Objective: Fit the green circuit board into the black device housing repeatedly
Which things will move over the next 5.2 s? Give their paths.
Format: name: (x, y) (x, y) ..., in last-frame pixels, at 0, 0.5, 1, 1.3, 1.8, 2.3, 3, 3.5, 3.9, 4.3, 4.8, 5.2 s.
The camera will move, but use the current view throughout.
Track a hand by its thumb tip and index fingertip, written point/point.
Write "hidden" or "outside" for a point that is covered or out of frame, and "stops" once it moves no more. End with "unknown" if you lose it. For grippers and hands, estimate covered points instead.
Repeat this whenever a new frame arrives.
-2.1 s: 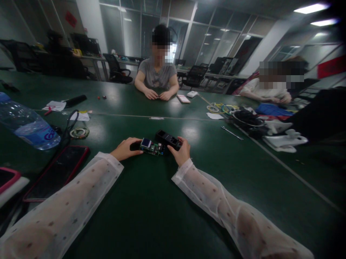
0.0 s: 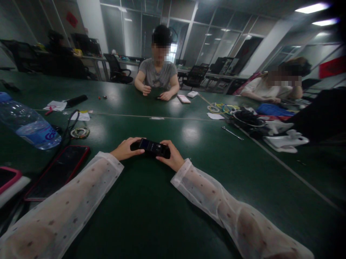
black device housing: (155, 148) (155, 149) (155, 149) (155, 149) (156, 149) (156, 146) (158, 145) (174, 136) (173, 139) (173, 139) (172, 138) (170, 134)
left hand: (143, 151)/(144, 139) (144, 151)/(145, 140) (143, 151)/(145, 140) (143, 151)/(145, 140) (143, 152)/(145, 140) (137, 140)/(141, 136) (139, 146)/(143, 142) stops
right hand: (158, 158)/(160, 144) (158, 158)/(160, 144) (157, 158)/(158, 145) (157, 158)/(158, 145) (158, 157)/(159, 145) (159, 153)/(161, 146) (160, 153)/(164, 141) (175, 142)/(183, 136) (173, 145)/(181, 137) (174, 144)/(183, 136) (172, 145)/(179, 139) (172, 142)/(179, 135)

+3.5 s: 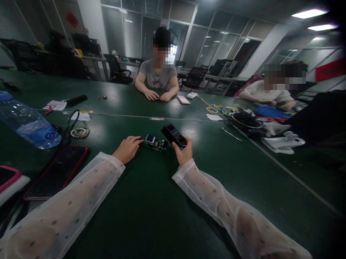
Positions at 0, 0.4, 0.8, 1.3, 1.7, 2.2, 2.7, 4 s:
black device housing: (174, 136) (173, 139) (172, 139) (171, 139) (170, 135) (161, 139) (158, 144) (157, 146)
right hand: (174, 143)/(182, 137) (173, 145)/(181, 138) (174, 145)/(183, 136) (172, 146)/(178, 139) (172, 142)/(179, 135) (165, 147)/(171, 137) (160, 152)/(165, 141) (160, 153)/(163, 143)

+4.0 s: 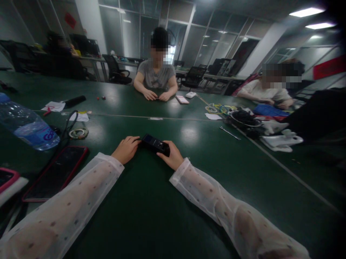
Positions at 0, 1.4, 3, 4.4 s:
black device housing: (156, 145) (169, 139) hidden (155, 145)
right hand: (158, 153)/(162, 143) (168, 145)/(178, 137) unknown

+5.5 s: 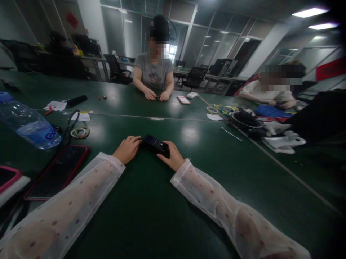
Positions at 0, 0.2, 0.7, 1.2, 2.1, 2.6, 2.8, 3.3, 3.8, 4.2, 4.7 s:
black device housing: (156, 145) (156, 145) (156, 145) (156, 145) (166, 135) (172, 138) (171, 139) (171, 139) (171, 139) (164, 137) (156, 146)
right hand: (159, 155)/(162, 143) (159, 155)/(162, 143) (159, 155)/(162, 143) (159, 154)/(162, 143) (168, 145)/(176, 134) (172, 145)/(178, 137) (171, 146)/(178, 137) (171, 146)/(178, 138) (171, 146)/(178, 139) (167, 146)/(174, 136) (159, 153)/(163, 141)

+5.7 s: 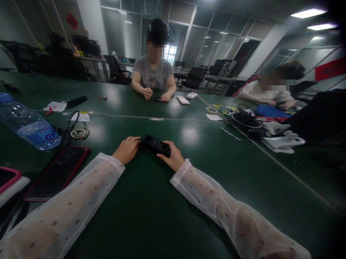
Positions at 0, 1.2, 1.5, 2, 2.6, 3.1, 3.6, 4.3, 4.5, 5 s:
black device housing: (156, 145) (173, 137) (173, 139) (172, 140) (172, 139) (172, 136) (158, 143) (156, 146) stops
right hand: (158, 155)/(162, 143) (172, 144)/(180, 138) (172, 145)/(179, 139) (173, 146)/(179, 139) (173, 146)/(180, 139) (171, 143)/(180, 137) (161, 152)/(165, 141) (158, 156)/(161, 144) stops

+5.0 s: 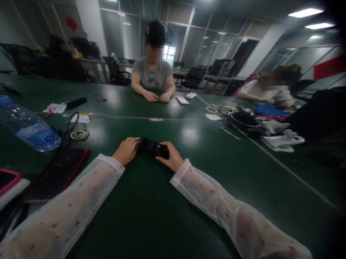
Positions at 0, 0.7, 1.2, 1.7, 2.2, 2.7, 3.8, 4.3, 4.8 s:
black device housing: (154, 148) (154, 148) (155, 147) (169, 136) (169, 141) (169, 141) (157, 143) (155, 147) (155, 147)
right hand: (158, 158)/(160, 145) (158, 157)/(160, 145) (158, 156)/(161, 143) (169, 144)/(176, 136) (167, 147)/(176, 138) (168, 146)/(177, 138) (160, 153)/(164, 141) (157, 157)/(161, 145) (157, 157)/(161, 145)

